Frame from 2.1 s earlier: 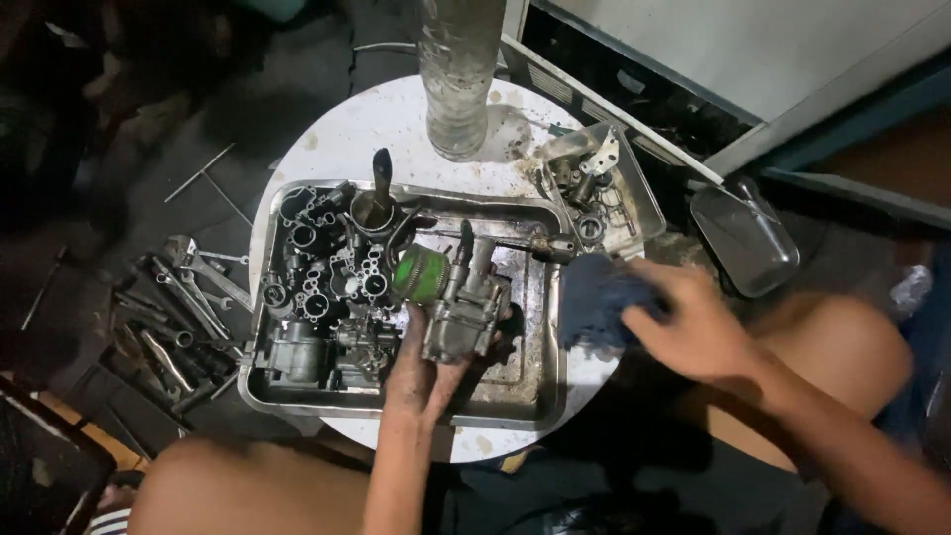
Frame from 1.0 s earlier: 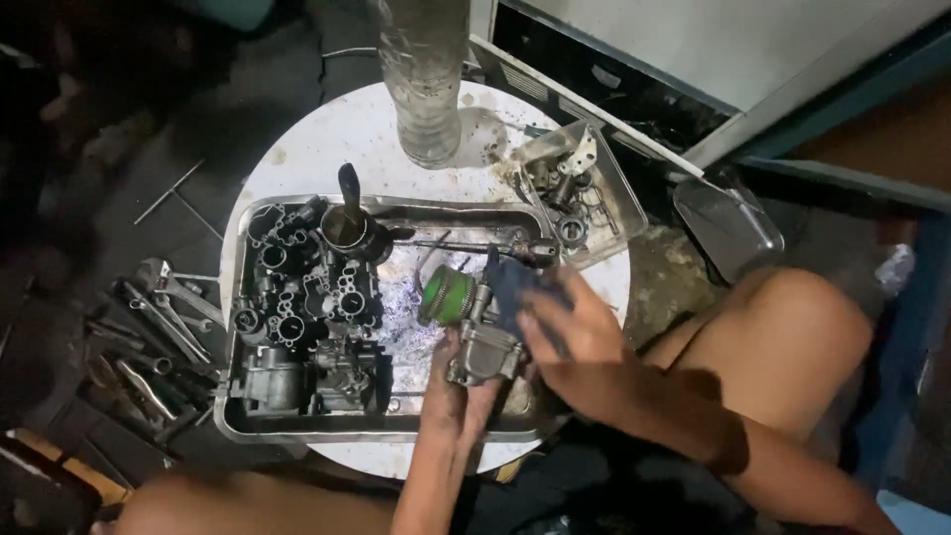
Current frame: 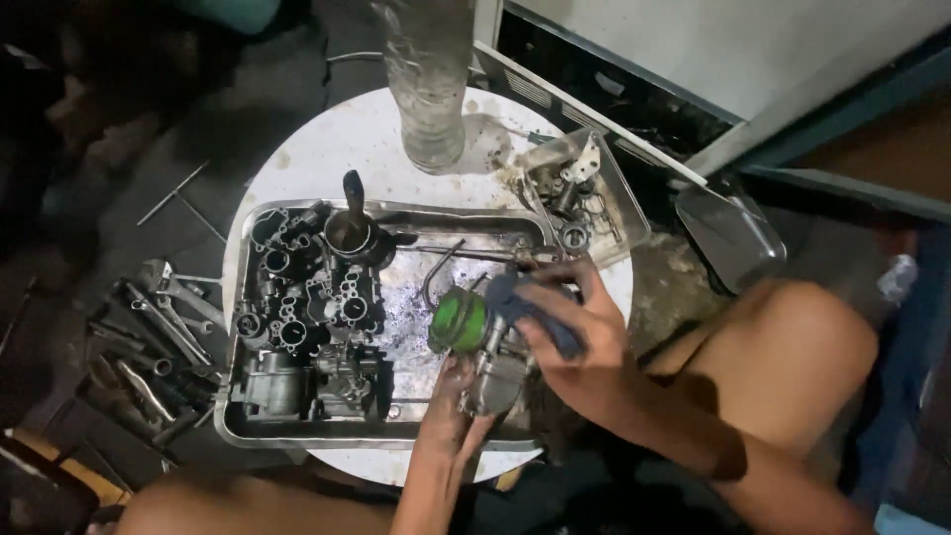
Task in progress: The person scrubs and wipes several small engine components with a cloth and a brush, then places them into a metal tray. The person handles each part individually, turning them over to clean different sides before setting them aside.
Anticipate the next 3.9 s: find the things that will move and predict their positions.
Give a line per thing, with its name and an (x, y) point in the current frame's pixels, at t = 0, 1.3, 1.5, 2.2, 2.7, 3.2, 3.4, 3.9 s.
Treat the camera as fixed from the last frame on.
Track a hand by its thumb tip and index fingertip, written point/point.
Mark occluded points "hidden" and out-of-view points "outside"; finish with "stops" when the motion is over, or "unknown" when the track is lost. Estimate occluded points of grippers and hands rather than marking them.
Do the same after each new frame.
carburetor with green ring: (484, 343) (458, 306) (475, 307) (468, 315) (501, 318) (488, 311) (478, 317) (445, 322)
blue and grey patchwork rag: (532, 309) (497, 338) (538, 316) (525, 307) (566, 316) (546, 349) (554, 326) (544, 336)
left hand: (475, 362)/(490, 341) (436, 315)/(483, 301) (443, 315)/(497, 282) (429, 323)/(493, 291) (459, 364)/(477, 318) (462, 323)/(470, 290) (444, 330)/(465, 290) (398, 332)/(422, 302)
right hand: (526, 316)/(521, 288) (521, 391)/(487, 343) (553, 361)/(512, 325) (515, 359)/(508, 290) (537, 370)/(551, 296) (545, 306)/(536, 298) (555, 325)/(542, 309) (532, 366)/(514, 332)

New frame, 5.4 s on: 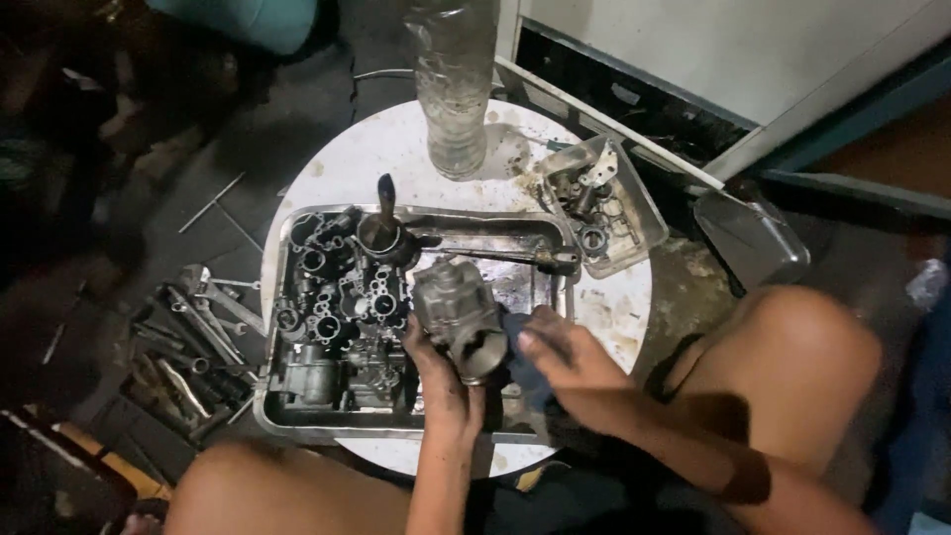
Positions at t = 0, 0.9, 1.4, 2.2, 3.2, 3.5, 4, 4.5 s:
carburetor with green ring: (459, 317) (445, 296) (441, 300) (454, 298) (503, 318) (522, 349) (501, 335) (477, 315)
blue and grey patchwork rag: (529, 364) (508, 345) (526, 351) (545, 358) (530, 378) (544, 365) (542, 335) (534, 340)
left hand: (409, 324)/(456, 294) (434, 309)/(452, 308) (411, 303)/(456, 281) (462, 320)/(445, 292) (519, 353)/(469, 315) (527, 366)/(491, 327) (520, 355)/(469, 315) (507, 336)/(468, 311)
right hand: (526, 338)/(530, 334) (476, 390)/(491, 369) (527, 345)/(516, 336) (559, 352)/(534, 336) (538, 380)/(502, 355) (556, 363)/(527, 348) (558, 330)/(536, 305) (536, 355)/(510, 345)

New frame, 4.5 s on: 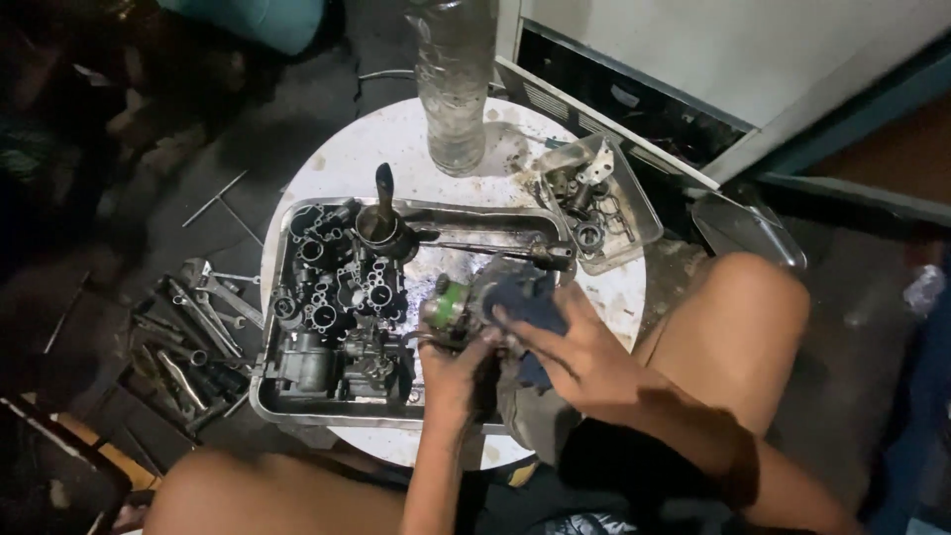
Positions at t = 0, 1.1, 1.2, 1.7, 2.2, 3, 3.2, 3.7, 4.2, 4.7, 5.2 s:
carburetor with green ring: (475, 306) (477, 297) (470, 293) (263, 182) (317, 122) (358, 149) (359, 151) (368, 146) stops
blue and grey patchwork rag: (530, 330) (530, 384) (536, 381) (542, 351) (534, 327) (532, 318) (536, 314) (624, 291) (565, 307) (569, 300) (562, 284)
small metal cup with brush: (377, 226) (377, 226) (377, 226) (377, 226) (377, 226) (377, 226) (377, 226) (380, 233) (426, 207) (513, 188) (507, 174)
left hand: (503, 325)/(466, 301) (458, 325)/(483, 285) (453, 322)/(477, 286) (305, 220)/(215, 208) (345, 152)/(288, 118) (354, 171)/(330, 134) (338, 173)/(320, 141) (399, 268)/(353, 212) (445, 243)/(410, 188) (525, 198)/(495, 159) (453, 252)/(417, 231)
right hand: (532, 345)/(506, 333) (513, 365)/(502, 338) (521, 371)/(522, 347) (557, 335)/(539, 322) (543, 314)/(524, 299) (540, 307)/(526, 295) (549, 288)/(535, 281) (616, 281)/(607, 265) (556, 320)/(555, 293) (566, 309)/(559, 283) (563, 334)/(559, 271)

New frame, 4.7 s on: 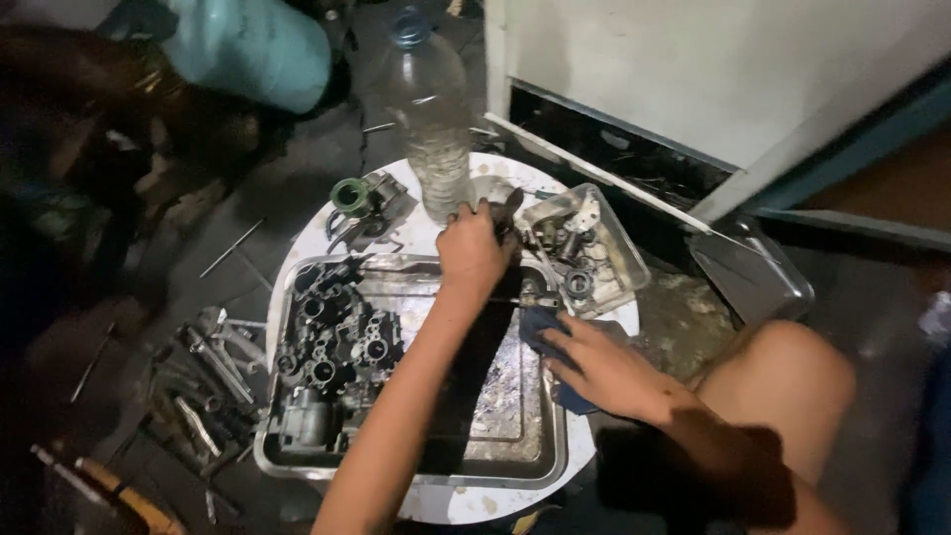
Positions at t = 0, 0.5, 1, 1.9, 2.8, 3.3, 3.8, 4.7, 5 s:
blue and grey patchwork rag: (553, 351) (548, 332) (572, 330) (534, 369) (455, 353) (486, 387) (490, 379) (478, 346) (468, 362)
grey metal carburetor body: (371, 340) (370, 338) (369, 335) (492, 351) (443, 342) (438, 344) (441, 347) (459, 359) (455, 342)
left hand: (512, 247)/(480, 211) (439, 308)/(405, 289) (383, 355)/(364, 341) (477, 370)/(474, 342) (402, 347)/(422, 306) (413, 364)/(422, 321) (407, 346)/(420, 321) (423, 337)/(447, 325) (410, 350)/(423, 318)
right hand: (549, 361)/(544, 333) (551, 382)/(545, 319) (566, 369)/(577, 306) (495, 347)/(520, 317) (446, 381)/(442, 345) (466, 414)/(444, 386) (490, 418)/(465, 395) (476, 379)/(468, 362) (464, 394)/(456, 374)

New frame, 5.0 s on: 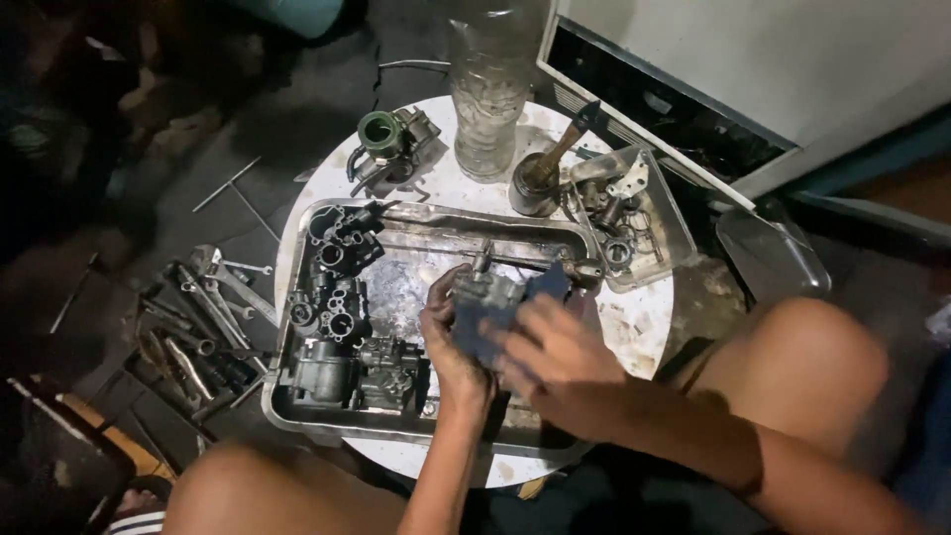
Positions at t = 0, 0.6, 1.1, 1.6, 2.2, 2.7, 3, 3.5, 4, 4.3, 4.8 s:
blue and grey patchwork rag: (505, 324) (489, 326) (678, 287) (573, 319) (565, 347) (571, 350) (641, 360) (552, 372) (629, 317) (609, 359) (539, 369)
grey metal carburetor body: (484, 302) (449, 310) (449, 320) (436, 328) (415, 335) (419, 331) (445, 329) (496, 306) (499, 335) (498, 343) (510, 346)
left hand: (438, 306)/(452, 273) (411, 286)/(450, 295) (410, 306)/(462, 295) (397, 318)/(444, 297) (375, 321)/(428, 312) (375, 318)/(435, 307) (398, 310)/(456, 303) (466, 329)/(484, 332) (470, 323)/(499, 314) (466, 330)/(491, 318) (493, 306)/(516, 316)
right hand: (499, 358)/(490, 336) (500, 389)/(510, 297) (733, 287)/(729, 250) (593, 370)/(612, 327) (635, 404)/(637, 329) (650, 383)/(652, 349) (706, 343)/(685, 322) (540, 439)/(537, 429) (641, 327)/(648, 289) (534, 395)/(561, 322) (544, 360)/(531, 323)

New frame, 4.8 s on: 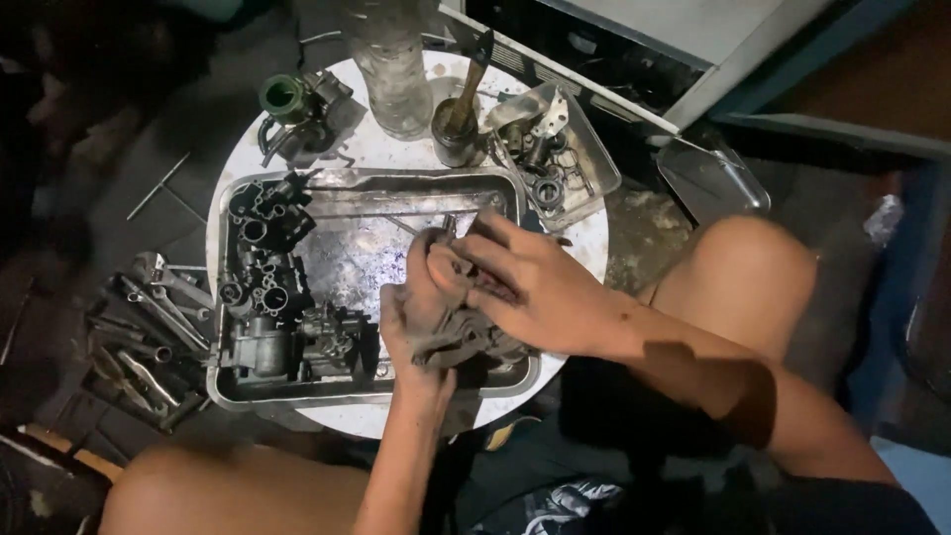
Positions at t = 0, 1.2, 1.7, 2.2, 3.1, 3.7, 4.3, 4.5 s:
blue and grey patchwork rag: (464, 305) (465, 268) (487, 238) (480, 250) (462, 254) (458, 283) (473, 244) (441, 291)
grey metal carburetor body: (438, 290) (439, 296) (436, 290) (438, 281) (443, 295) (433, 304) (431, 270) (420, 246)
left hand: (414, 252)/(443, 261) (418, 271)/(439, 264) (393, 280)/(415, 254) (435, 281)/(439, 251) (425, 260)/(436, 282) (402, 258)/(438, 257) (400, 246)/(440, 234) (396, 247)/(433, 233)
right hand: (467, 295)/(450, 261) (426, 257)/(440, 245) (477, 211)/(492, 207) (456, 230)/(460, 222) (442, 239)/(464, 246) (450, 249)/(470, 263) (445, 221)/(450, 215) (447, 284)/(433, 265)

